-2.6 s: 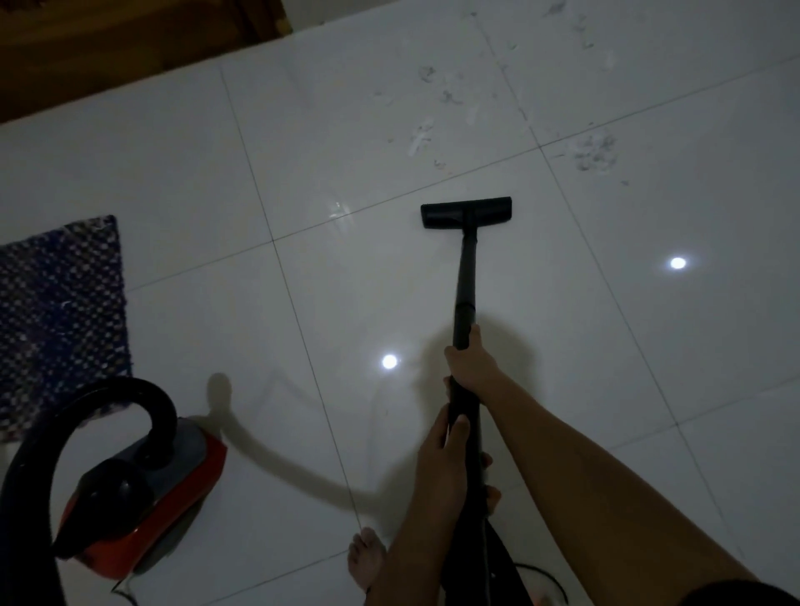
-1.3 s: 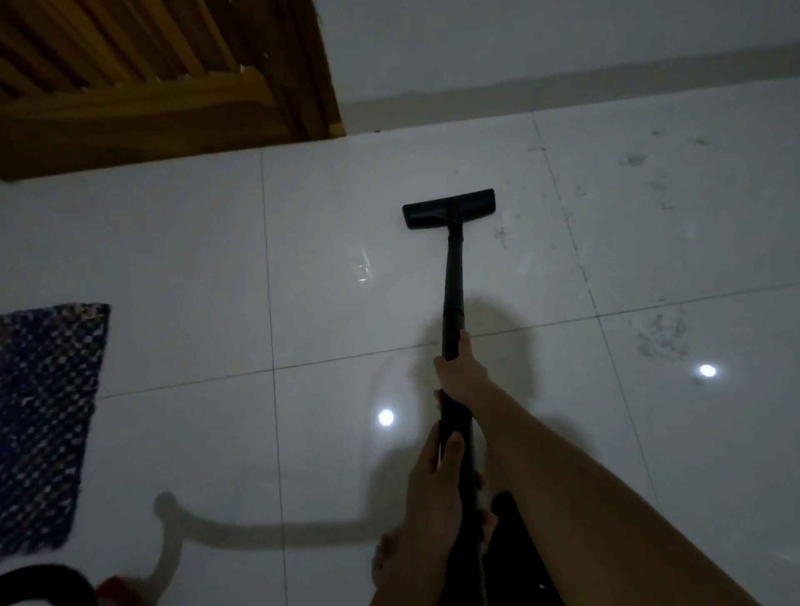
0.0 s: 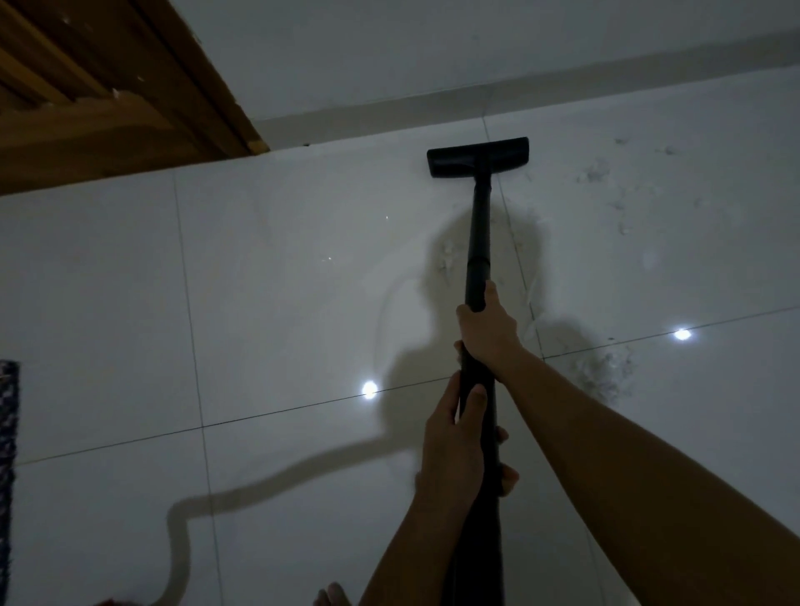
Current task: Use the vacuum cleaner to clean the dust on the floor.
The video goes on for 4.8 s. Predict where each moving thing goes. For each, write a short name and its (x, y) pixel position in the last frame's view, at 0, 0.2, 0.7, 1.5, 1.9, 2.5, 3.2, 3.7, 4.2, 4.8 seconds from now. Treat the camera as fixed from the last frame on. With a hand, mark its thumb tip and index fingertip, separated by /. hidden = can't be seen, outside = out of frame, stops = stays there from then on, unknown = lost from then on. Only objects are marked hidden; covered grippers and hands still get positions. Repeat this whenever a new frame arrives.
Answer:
black vacuum wand with hose and floor nozzle: (476, 306) (486, 306) (467, 355) (415, 489) (409, 581) outside outside outside outside outside
left hand: (486, 383)/(486, 358) (494, 388)/(493, 362) (467, 450)/(469, 417) outside/(416, 592) outside outside outside outside outside outside
right hand: (462, 305)/(488, 275) (472, 304)/(497, 277) (453, 353)/(479, 322) (403, 480)/(439, 435) (395, 551)/(440, 502) outside outside outside outside (550, 586)/(583, 535)

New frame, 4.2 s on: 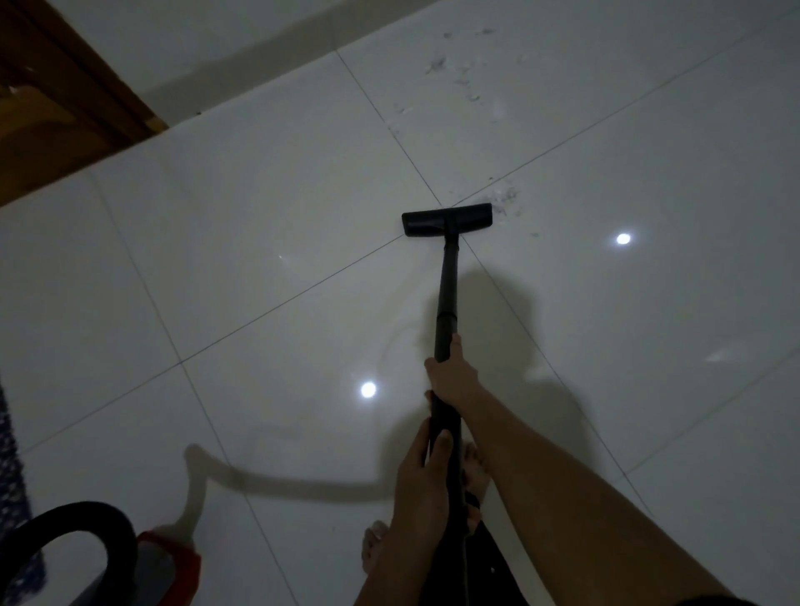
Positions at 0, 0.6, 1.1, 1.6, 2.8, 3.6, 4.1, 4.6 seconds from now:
black vacuum wand with hose and floor nozzle: (445, 352) (450, 251) (414, 164) (411, 98) outside (526, 15) (496, 38) (479, 78)
left hand: (455, 429)/(469, 413) (464, 304)/(468, 287) (411, 205)/(411, 204) (407, 129)/(411, 105) outside/(462, 3) (525, 17)/(521, 25) (495, 45)/(493, 48) (474, 90)/(484, 91)
right hand: (430, 359)/(457, 327) (435, 268)/(457, 242) (402, 184)/(426, 165) (401, 126)/(424, 112) (446, 9)/outside (514, 34)/(534, 29) (483, 60)/(503, 54) (464, 102)/(488, 93)

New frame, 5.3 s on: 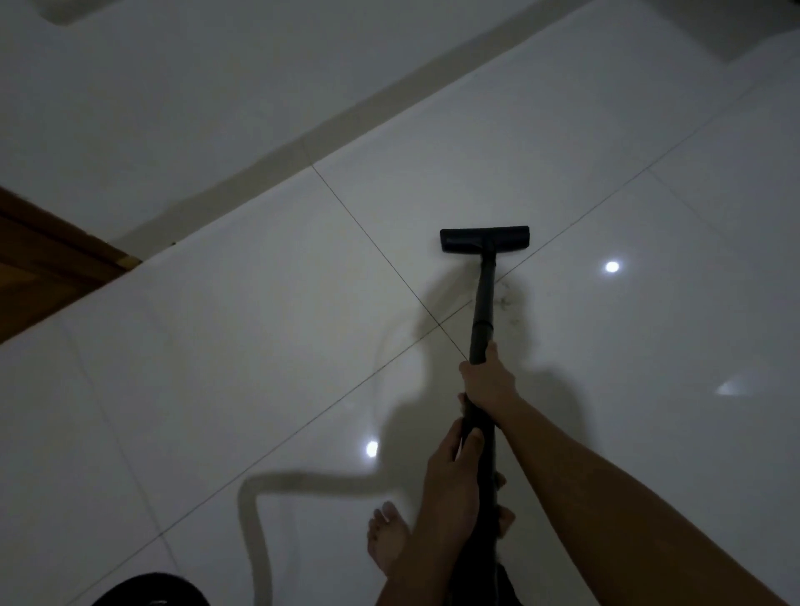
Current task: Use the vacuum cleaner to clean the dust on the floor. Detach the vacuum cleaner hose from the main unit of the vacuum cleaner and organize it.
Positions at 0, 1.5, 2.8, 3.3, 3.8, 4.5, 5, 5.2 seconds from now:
black vacuum wand with hose and floor nozzle: (480, 356) (503, 592) (521, 410) (448, 422) (403, 437) outside outside outside
left hand: (481, 430)/(487, 410) outside (538, 464)/(524, 447) (451, 450)/(426, 422) (431, 458)/(411, 424) outside outside outside
right hand: (463, 367)/(490, 336) (483, 571)/(518, 525) (504, 386)/(529, 361) (463, 418)/(458, 375) (413, 435)/(399, 402) outside/(252, 566) outside outside

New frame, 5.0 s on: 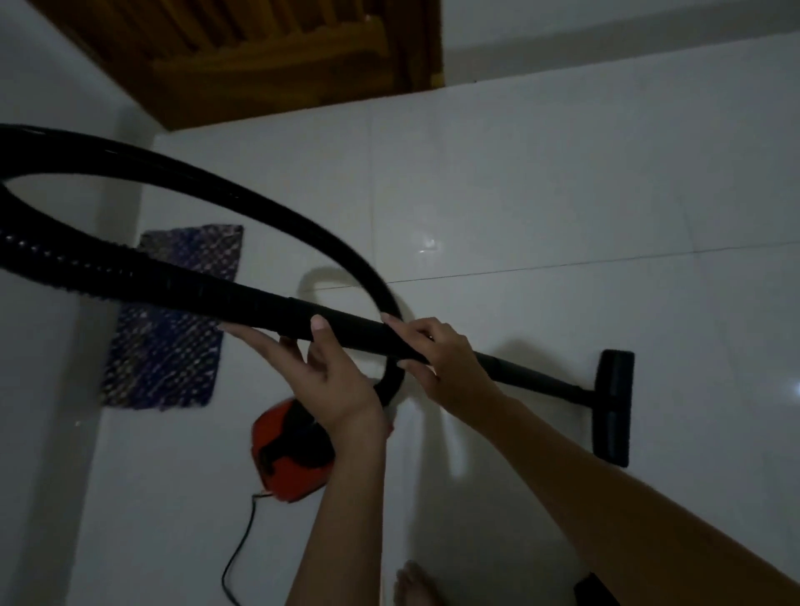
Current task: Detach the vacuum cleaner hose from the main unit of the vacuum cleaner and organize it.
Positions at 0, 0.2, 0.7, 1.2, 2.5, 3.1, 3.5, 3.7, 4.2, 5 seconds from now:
black vacuum wand with hose and floor nozzle: (340, 329) (261, 364) (241, 373) (259, 380) (249, 412) (243, 409) (240, 418) (243, 416) (242, 411) (236, 408)
left hand: (309, 317)/(215, 326) (266, 357)/(163, 370) (260, 361)/(177, 374) (273, 370)/(184, 391) (269, 399)/(177, 437) (257, 400)/(171, 451) (253, 410)/(167, 464) (253, 410)/(169, 463) (216, 473)/(183, 482) (274, 476)/(264, 475)
right hand: (396, 360)/(382, 313) (332, 387)/(316, 341) (299, 395)/(279, 358) (305, 391)/(275, 364) (313, 422)/(298, 352) (298, 398)/(271, 355) (293, 404)/(276, 353) (293, 406)/(277, 353) (294, 406)/(274, 360) (289, 403)/(269, 360)

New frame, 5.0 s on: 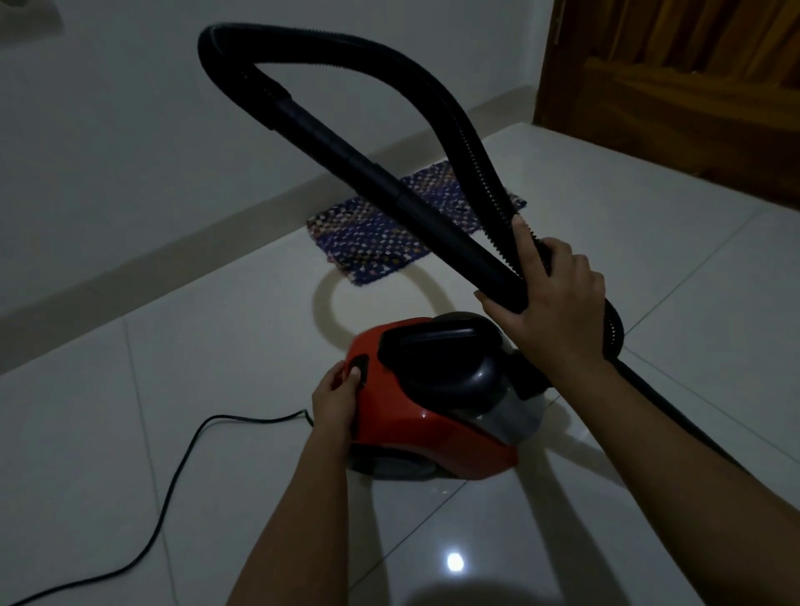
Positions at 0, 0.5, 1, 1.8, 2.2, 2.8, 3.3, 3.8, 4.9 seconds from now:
black vacuum wand with hose and floor nozzle: (438, 234) (449, 239) (468, 241) (451, 161) outside outside outside outside (414, 24)
red and black vacuum cleaner main unit: (438, 395) (438, 395) (441, 399) (384, 409) (242, 269) (320, 90) (340, 94) (363, 158) (374, 175)
left hand: (357, 369)/(347, 363) (360, 346)/(352, 336) (448, 351)/(451, 316) (373, 353)/(388, 325) (207, 117)/(225, 115) outside (342, 10)/(333, 9) (356, 101)/(345, 96) (369, 133)/(362, 123)
right hand: (482, 292)/(522, 222) (493, 295)/(534, 226) (504, 297)/(548, 227) (462, 224)/(512, 142) outside outside outside outside (409, 28)/(432, 21)

